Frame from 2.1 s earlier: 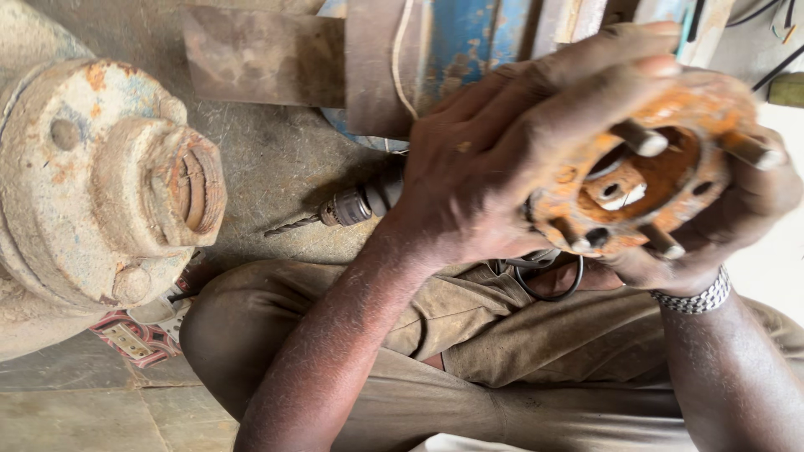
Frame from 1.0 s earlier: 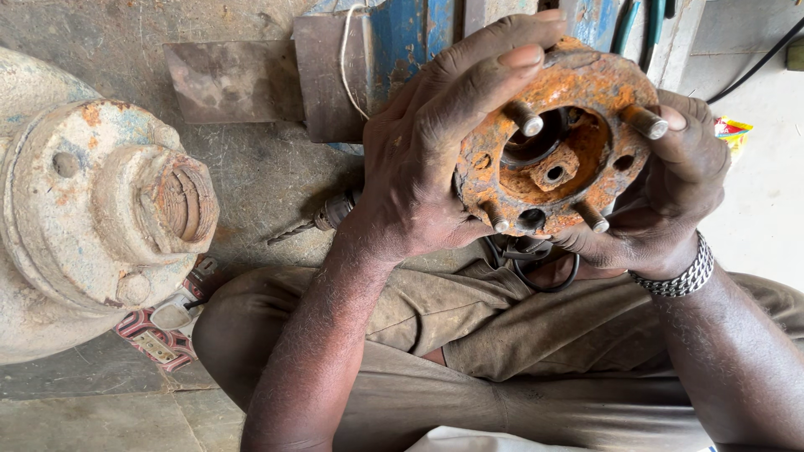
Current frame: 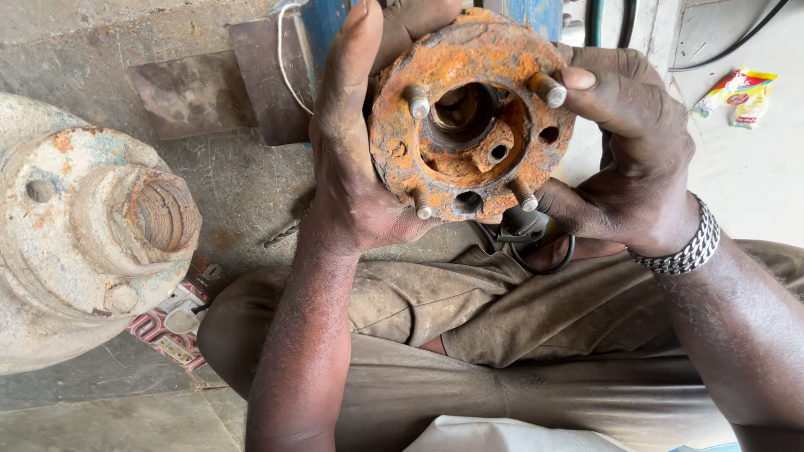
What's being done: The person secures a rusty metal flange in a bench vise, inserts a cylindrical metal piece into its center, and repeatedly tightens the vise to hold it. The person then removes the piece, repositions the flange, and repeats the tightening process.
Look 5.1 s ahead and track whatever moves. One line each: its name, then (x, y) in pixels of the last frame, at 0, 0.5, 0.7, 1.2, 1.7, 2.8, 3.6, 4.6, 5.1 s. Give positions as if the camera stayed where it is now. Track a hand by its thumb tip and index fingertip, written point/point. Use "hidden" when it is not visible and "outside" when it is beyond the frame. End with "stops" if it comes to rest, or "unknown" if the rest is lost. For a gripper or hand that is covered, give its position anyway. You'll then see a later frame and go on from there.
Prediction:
rusty metal flange housing: (471, 119) (495, 118) (500, 117) (477, 115) (469, 117) (463, 121) (462, 131) (459, 153) (456, 153)
bench vise handle: hidden hidden hidden hidden (591, 31) (591, 31) (591, 31) (591, 31) (581, 48)
left hand: (499, 173)/(367, 7) (497, 176)/(391, 16) (498, 183)/(399, 21) (513, 181)/(375, 24) (498, 175)/(366, 27) (479, 183)/(394, 52) (502, 229)/(391, 32) (496, 244)/(389, 47) (508, 240)/(391, 44)
right hand: (532, 175)/(571, 80) (543, 178)/(594, 78) (553, 182)/(600, 72) (536, 169)/(577, 81) (527, 172)/(558, 84) (518, 177)/(536, 85) (646, 8)/outside (420, 256)/(416, 192) (580, 13)/outside

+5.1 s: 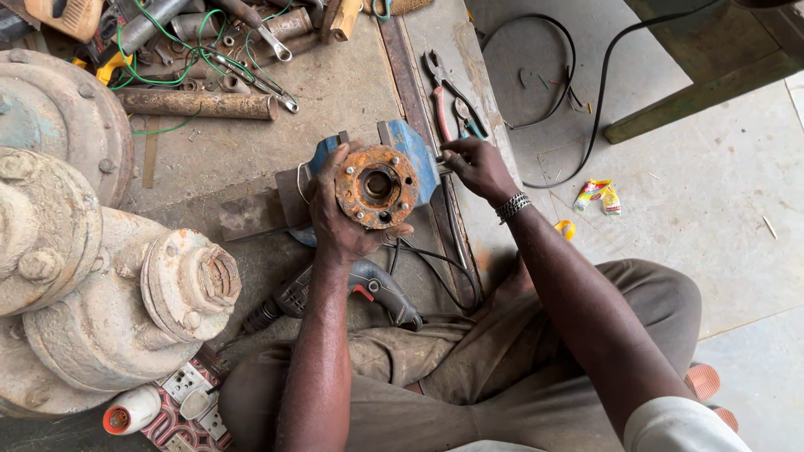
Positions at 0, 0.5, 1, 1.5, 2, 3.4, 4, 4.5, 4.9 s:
rusty metal flange housing: (376, 187) (373, 178) (380, 187) (372, 170) (372, 161) (372, 161) (296, 171) (373, 162) (444, 120)
bench vise handle: (445, 163) (431, 130) (430, 131) (445, 206) (446, 205) (447, 199) (446, 188) (440, 246) (440, 246)
left hand: (413, 231)/(343, 149) (412, 218)/(341, 141) (409, 208)/(349, 155) (408, 197)/(353, 159) (403, 191)/(354, 148) (405, 189)/(350, 140) (271, 203)/(270, 149) (320, 163)/(385, 136) (395, 193)/(449, 156)
right hand: (445, 153)/(443, 149) (416, 47)/(412, 65) (425, 51)/(421, 67) (444, 262)/(440, 256) (454, 150)/(455, 145) (435, 275)/(438, 264) (432, 252)/(432, 238) (380, 200)/(392, 144) (465, 150)/(483, 98)

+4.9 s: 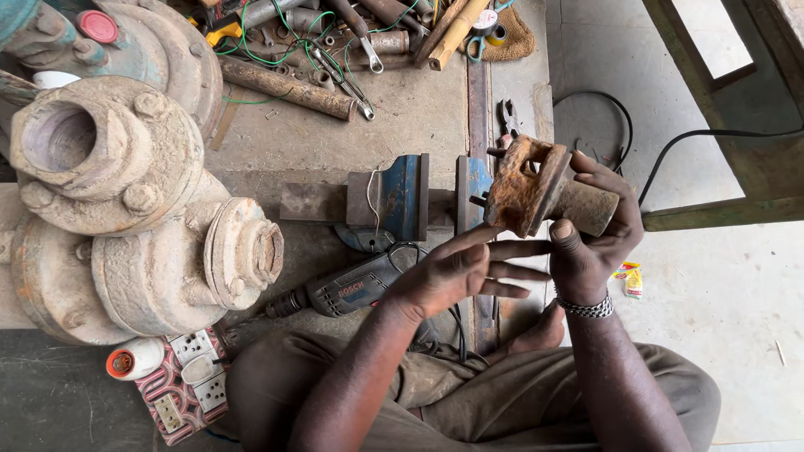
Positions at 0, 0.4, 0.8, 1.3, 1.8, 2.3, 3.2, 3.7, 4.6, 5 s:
rusty metal flange housing: (540, 188) (552, 181) (501, 216) (429, 197) (445, 189) (431, 199) (447, 174) (440, 182) (413, 191) (412, 194)
bench vise handle: (496, 314) (496, 314) (496, 314) (504, 231) (472, 215) (495, 228) (511, 201) (525, 177) (494, 257) (496, 247)
left hand: (478, 248)/(527, 221) (458, 268)/(517, 225) (497, 274)/(472, 184) (446, 213)/(422, 167) (499, 182)/(482, 138) (438, 216)/(421, 175) (451, 190)/(430, 163) (449, 193)/(430, 161) (413, 203)/(395, 178) (412, 204)/(393, 176)
right hand: (558, 225)/(584, 178) (582, 219)/(583, 168) (489, 240)/(522, 191) (509, 240)/(514, 231) (476, 223)/(497, 212) (490, 170)/(486, 171) unknown

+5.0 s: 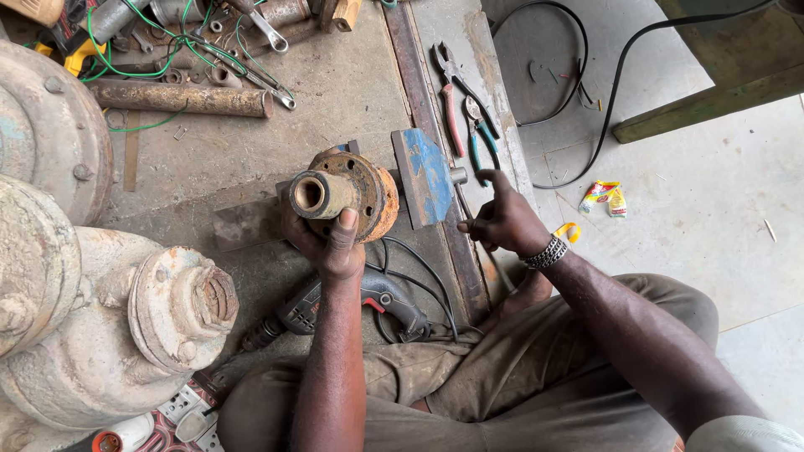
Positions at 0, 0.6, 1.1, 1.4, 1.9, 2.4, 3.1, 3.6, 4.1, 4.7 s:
rusty metal flange housing: (347, 197) (346, 194) (353, 196) (355, 196) (343, 192) (347, 193) (364, 198) stops
bench vise handle: (466, 211) (467, 197) (451, 149) (448, 135) (467, 224) (467, 191) (449, 141) (441, 131) (443, 120) (452, 154)
left hand: (348, 211)/(321, 180) (351, 211)/(325, 176) (362, 212)/(335, 176) (374, 214)/(340, 175) (345, 202)/(322, 178) (356, 206)/(329, 176) (385, 216)/(351, 177) (380, 211)/(348, 171) stops
right hand: (461, 223)/(479, 173) (458, 140)/(456, 153) (412, 76)/(414, 92) (412, 48)/(409, 58) (482, 294)/(469, 287) (451, 151)/(457, 163) (408, 66)/(405, 93) (370, 24)/(387, 67) (402, 0)/(411, 39) (482, 109)/(477, 136)

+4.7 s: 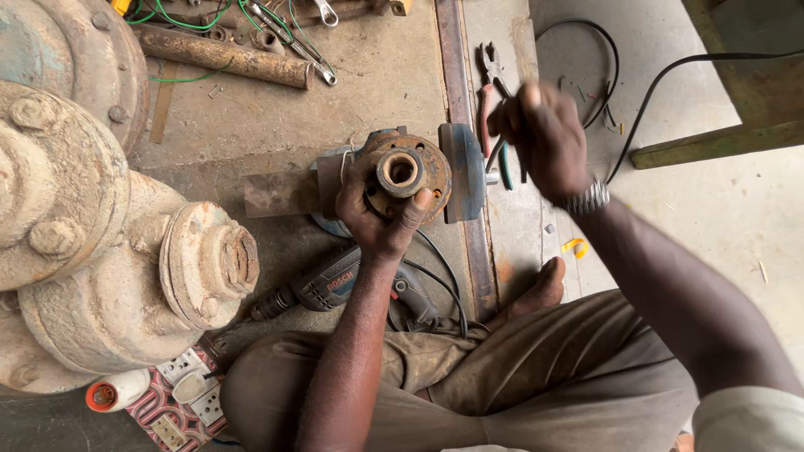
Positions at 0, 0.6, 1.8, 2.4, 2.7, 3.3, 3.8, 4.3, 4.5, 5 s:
bench vise handle: (494, 153) (487, 233) (484, 198) (477, 156) (498, 161) (483, 225) (481, 181) (490, 141) (496, 210) (485, 216)
left hand: (422, 195)/(394, 152) (413, 185)/(384, 143) (402, 194)/(375, 155) (410, 202)/(382, 160) (404, 195)/(376, 160) (404, 188)/(378, 158) (409, 197)/(383, 161) (413, 197)/(386, 156) (408, 194)/(381, 157) (408, 191)/(384, 160)
right hand: (537, 112)/(522, 139) (497, 214)/(503, 214) (495, 141)/(490, 152) (446, 62)/(445, 83) (522, 132)/(499, 146) (501, 186)/(500, 178) (467, 97)/(465, 113) (499, 68)/(487, 94) (512, 259)/(501, 264) (497, 157)/(498, 163)

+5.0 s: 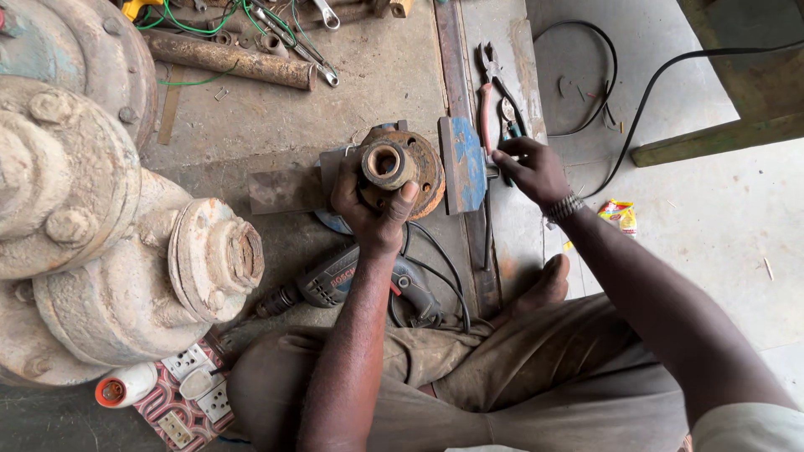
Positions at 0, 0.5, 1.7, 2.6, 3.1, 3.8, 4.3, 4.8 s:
bench vise handle: (487, 213) (480, 119) (495, 167) (492, 218) (490, 213) (505, 140) (492, 223) (488, 151)
right hand: (498, 155)/(499, 161) (486, 41)/(487, 57) (484, 125)/(484, 136) (501, 275)/(491, 268) (488, 150)/(491, 162) (565, 88)/(537, 101) (490, 243)/(487, 240) (493, 74)/(485, 91)

